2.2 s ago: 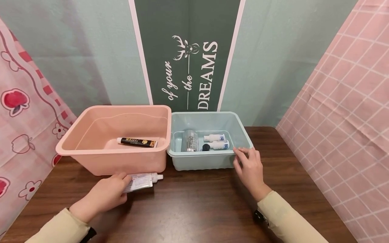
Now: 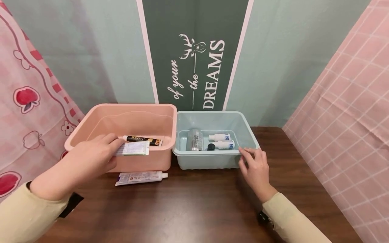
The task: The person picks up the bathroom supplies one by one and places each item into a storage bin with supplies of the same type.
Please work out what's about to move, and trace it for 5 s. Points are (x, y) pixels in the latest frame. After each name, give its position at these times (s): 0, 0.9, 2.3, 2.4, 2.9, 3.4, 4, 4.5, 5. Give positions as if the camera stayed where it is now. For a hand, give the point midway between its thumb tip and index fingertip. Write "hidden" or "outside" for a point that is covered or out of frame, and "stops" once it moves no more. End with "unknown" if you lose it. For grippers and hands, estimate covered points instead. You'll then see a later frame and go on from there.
small white toothpaste tube with green edge: (131, 148) (135, 139) (138, 133) (138, 133) (139, 131) (139, 130) (143, 126) (145, 122) (147, 118)
left hand: (120, 151) (124, 144) (129, 136) (130, 136) (131, 135) (132, 134) (136, 130) (135, 127) (139, 122)

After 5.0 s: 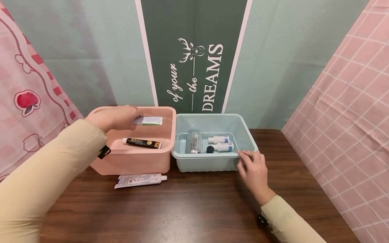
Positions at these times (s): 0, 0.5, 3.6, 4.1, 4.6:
small white toothpaste tube with green edge: (146, 121) (146, 119) hidden (141, 148) (141, 148)

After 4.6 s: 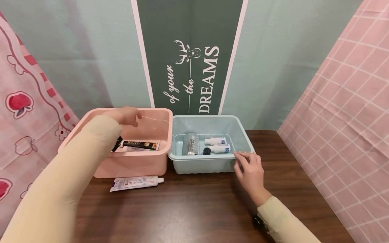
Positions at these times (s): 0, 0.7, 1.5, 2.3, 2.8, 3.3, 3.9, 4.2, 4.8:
left hand: (140, 122) (140, 124) (134, 133) (129, 141) (132, 150) (131, 160) (137, 172) (139, 176) (143, 186)

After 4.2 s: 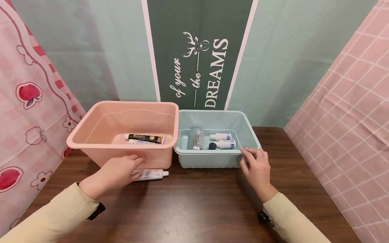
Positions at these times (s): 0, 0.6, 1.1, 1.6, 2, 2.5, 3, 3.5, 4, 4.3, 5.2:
large white and blue toothpaste tube: (143, 175) (144, 175) (144, 176) (142, 181) (140, 183) (136, 177) (131, 168) (126, 155) (129, 142) (132, 139) (134, 135)
left hand: (145, 170) (149, 180) (150, 180) (149, 183) (145, 186) (139, 180) (135, 170) (129, 157) (131, 146) (134, 141) (136, 137)

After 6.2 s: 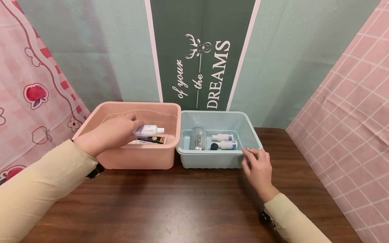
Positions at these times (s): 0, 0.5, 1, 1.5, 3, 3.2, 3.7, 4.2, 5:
large white and blue toothpaste tube: (140, 130) (144, 127) (145, 125) (148, 122) (152, 114) (152, 114) (151, 114) (152, 114) (154, 137)
left hand: (142, 132) (144, 130) (145, 127) (150, 124) (154, 117) (154, 117) (152, 116) (154, 118) (155, 116)

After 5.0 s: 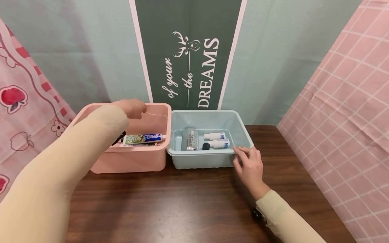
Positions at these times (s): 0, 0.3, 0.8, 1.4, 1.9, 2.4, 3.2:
left hand: (144, 117) (145, 118) (144, 122) (138, 125) (139, 130) (145, 137) (142, 153)
right hand: (241, 153) (241, 152) (241, 153) (241, 153) (237, 153) (239, 153) (237, 160)

